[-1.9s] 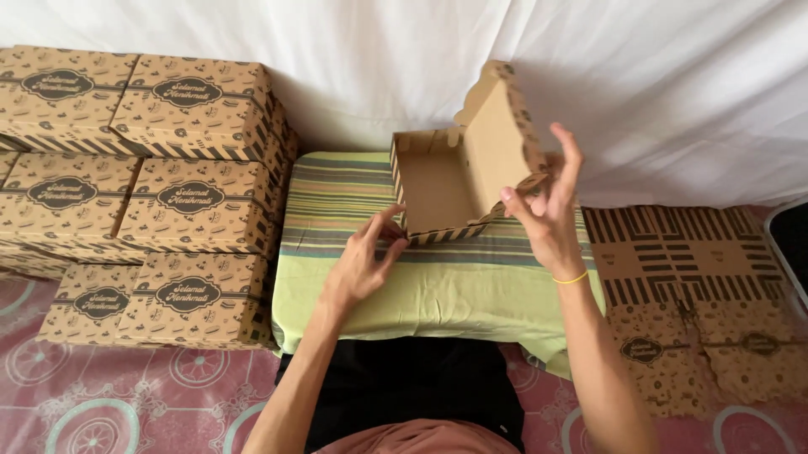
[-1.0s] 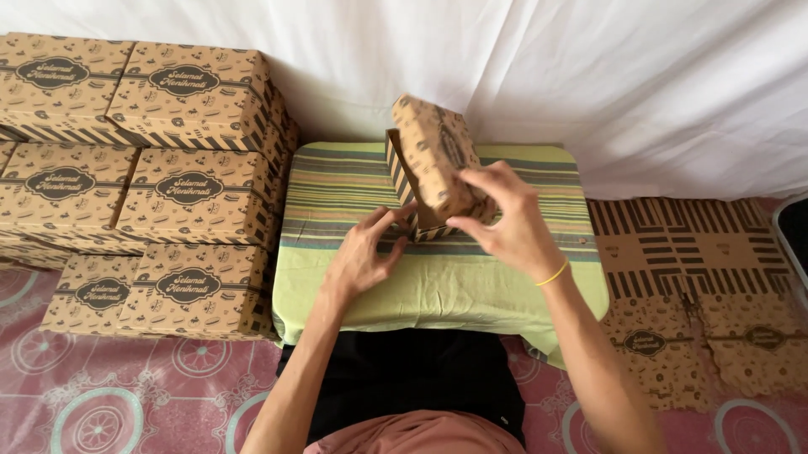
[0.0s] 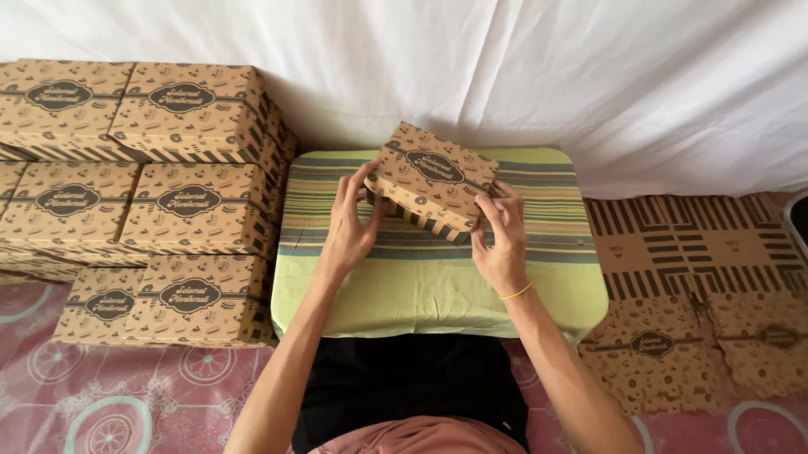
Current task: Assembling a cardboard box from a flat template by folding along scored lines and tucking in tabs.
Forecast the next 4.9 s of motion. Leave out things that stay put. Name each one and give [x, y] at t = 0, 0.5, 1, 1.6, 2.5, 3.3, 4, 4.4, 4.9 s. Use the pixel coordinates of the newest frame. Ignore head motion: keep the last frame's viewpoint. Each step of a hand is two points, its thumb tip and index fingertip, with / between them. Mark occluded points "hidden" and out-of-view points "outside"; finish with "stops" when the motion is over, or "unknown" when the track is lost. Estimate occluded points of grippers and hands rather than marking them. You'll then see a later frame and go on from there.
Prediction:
left hand: [385, 202]/[376, 158] [391, 207]/[383, 174] [386, 203]/[382, 173] [382, 205]/[385, 175] [388, 208]/[388, 175] [371, 203]/[385, 174] [371, 204]/[385, 172] [384, 210]/[386, 175] [390, 215]/[388, 179]
right hand: [483, 225]/[473, 197] [475, 221]/[472, 191] [482, 211]/[480, 188] [479, 211]/[485, 192] [475, 211]/[480, 180] [479, 210]/[479, 187] [471, 213]/[477, 188] stops

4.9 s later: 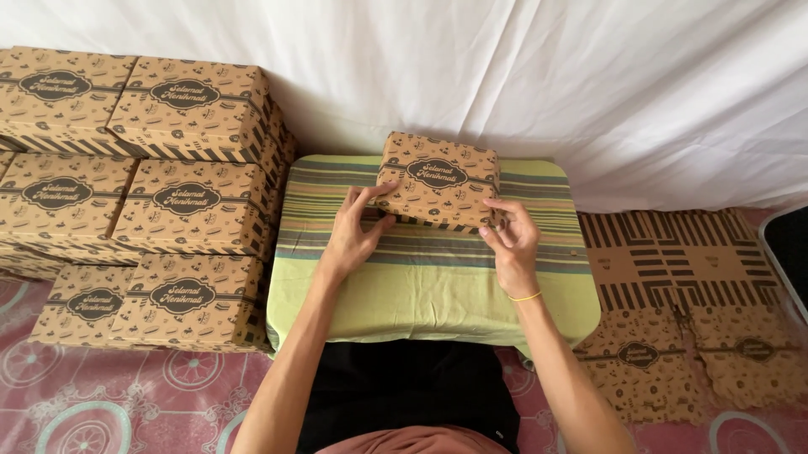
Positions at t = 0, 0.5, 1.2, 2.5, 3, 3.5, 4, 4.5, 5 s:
printed brown cardboard box: [438, 180] [440, 186] [444, 192] [448, 202] [446, 203] [450, 200] stops
left hand: [397, 219]/[397, 183] [398, 221]/[398, 182] [405, 222]/[400, 179] [399, 217]/[397, 176] [401, 218]/[397, 174] [403, 218]/[398, 174] [403, 219]/[399, 174] [411, 227]/[405, 182] [486, 237]/[481, 237]
right hand: [476, 224]/[486, 199] [494, 225]/[497, 194] [506, 231]/[508, 193] [493, 243]/[519, 185] [495, 246]/[509, 202] [498, 244]/[515, 205] [499, 245]/[526, 214] [507, 239]/[517, 212] [508, 245]/[516, 231]

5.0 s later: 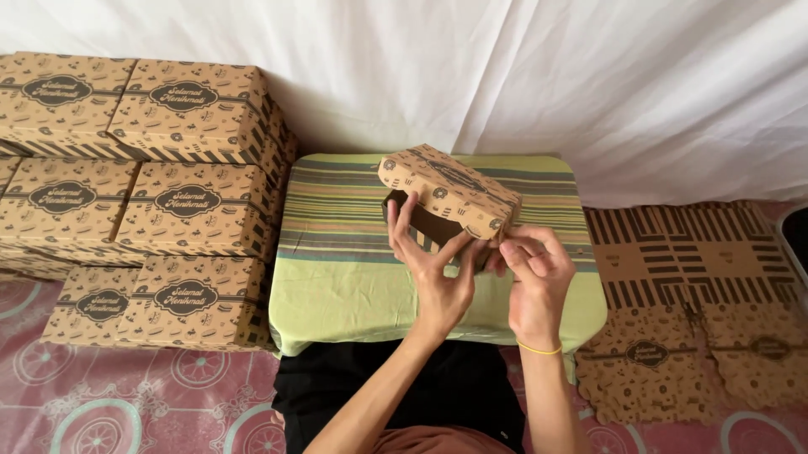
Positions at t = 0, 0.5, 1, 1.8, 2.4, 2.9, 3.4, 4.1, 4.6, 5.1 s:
printed brown cardboard box: [448, 204] [459, 202] [463, 205] [461, 200] [462, 200] [456, 206] [459, 211] [463, 237] [469, 234] [451, 234]
left hand: [481, 237]/[476, 237] [519, 210]/[513, 220] [532, 212]/[521, 221] [532, 211]/[519, 222] [532, 215]/[519, 227] [509, 220]/[500, 232] [494, 238]/[494, 236] [396, 273]/[405, 211] [408, 278]/[430, 235] [387, 264]/[405, 228]
right hand: [504, 244]/[512, 230] [521, 220]/[546, 200] [537, 217]/[562, 201] [542, 220]/[556, 213] [528, 223]/[540, 220] [519, 220]/[533, 210] [533, 237]/[533, 212] [543, 260]/[531, 227] [545, 268]/[538, 231] [516, 273]/[519, 230]

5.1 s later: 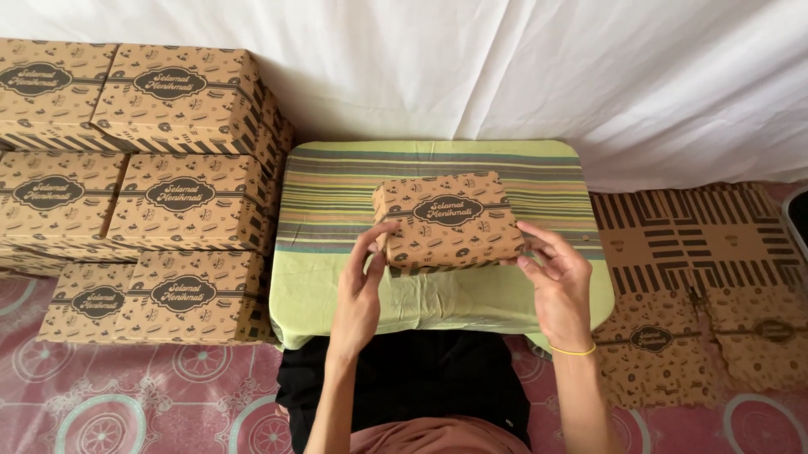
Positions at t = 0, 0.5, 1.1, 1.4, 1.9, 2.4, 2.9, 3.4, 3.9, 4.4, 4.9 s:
printed brown cardboard box: [448, 223] [437, 218] [428, 215] [430, 213] [434, 213] [432, 212] [437, 215] [444, 217] [437, 215] stops
left hand: [382, 256]/[401, 219] [376, 259]/[403, 232] [400, 267]/[397, 226] [403, 263]/[400, 229] [411, 263]/[404, 225] [411, 264]/[403, 227] [419, 268]/[406, 224] [414, 268]/[412, 225] [406, 262]/[403, 226] [411, 267]/[402, 230] [408, 279]/[400, 238]
right hand: [514, 262]/[517, 219] [503, 265]/[514, 205] [475, 262]/[487, 217] [479, 258]/[488, 225] [486, 257]/[494, 225] [499, 254]/[503, 222] [505, 230]/[505, 201] [513, 230]/[518, 204] [507, 236]/[528, 205] [501, 236]/[534, 204] [504, 247]/[542, 205]

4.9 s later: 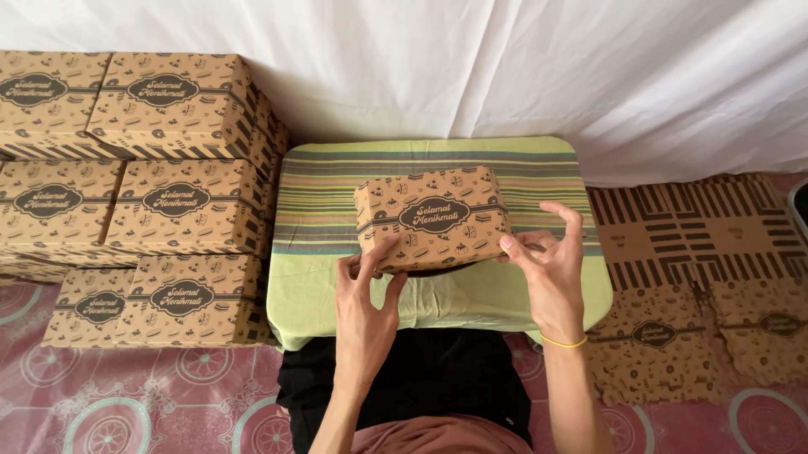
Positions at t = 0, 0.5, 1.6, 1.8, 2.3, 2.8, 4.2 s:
printed brown cardboard box: [433, 221] [431, 217] [436, 215] [436, 214] [439, 213] [443, 215] [454, 223]
left hand: [407, 281]/[398, 239] [401, 266]/[398, 229] [381, 265]/[388, 242] [378, 263]/[389, 242] [394, 265]/[395, 241] [405, 274]/[398, 241] [392, 251]/[401, 229]
right hand: [503, 246]/[541, 204] [501, 240]/[523, 208] [509, 237]/[551, 210] [505, 237]/[547, 212] [509, 237]/[551, 211] [519, 241]/[558, 208] [519, 276]/[526, 221]

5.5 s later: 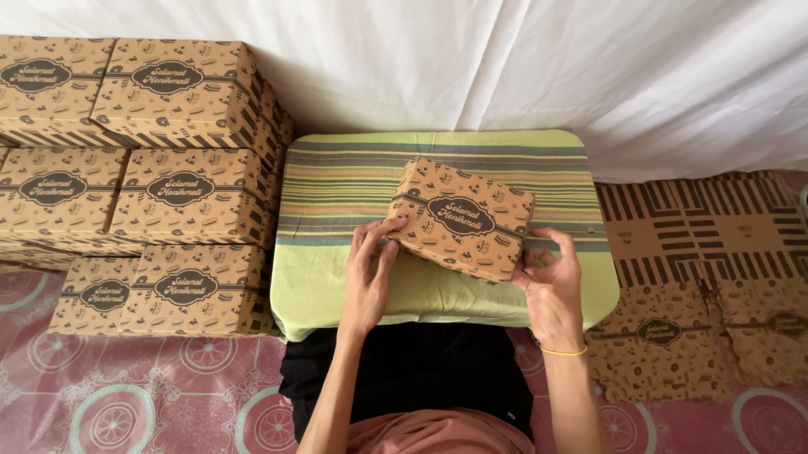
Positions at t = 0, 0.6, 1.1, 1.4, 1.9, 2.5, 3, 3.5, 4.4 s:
printed brown cardboard box: [460, 219] [457, 217] [456, 216] [458, 215] [459, 206] [375, 205] [18, 255] [38, 304] [60, 298]
left hand: [394, 242]/[407, 221] [395, 241]/[404, 218] [398, 241]/[404, 216] [408, 243]/[400, 213] [441, 263]/[406, 216] [410, 265]/[342, 233] [75, 301]/outside [58, 344]/outside [272, 343]/[186, 341]
right hand: [511, 271]/[535, 227] [499, 268]/[527, 220] [500, 267]/[495, 241] [498, 266]/[503, 227] [495, 266]/[506, 215] [474, 256]/[476, 210] [452, 270]/[450, 230] [447, 260]/[443, 234] [444, 257]/[446, 232]

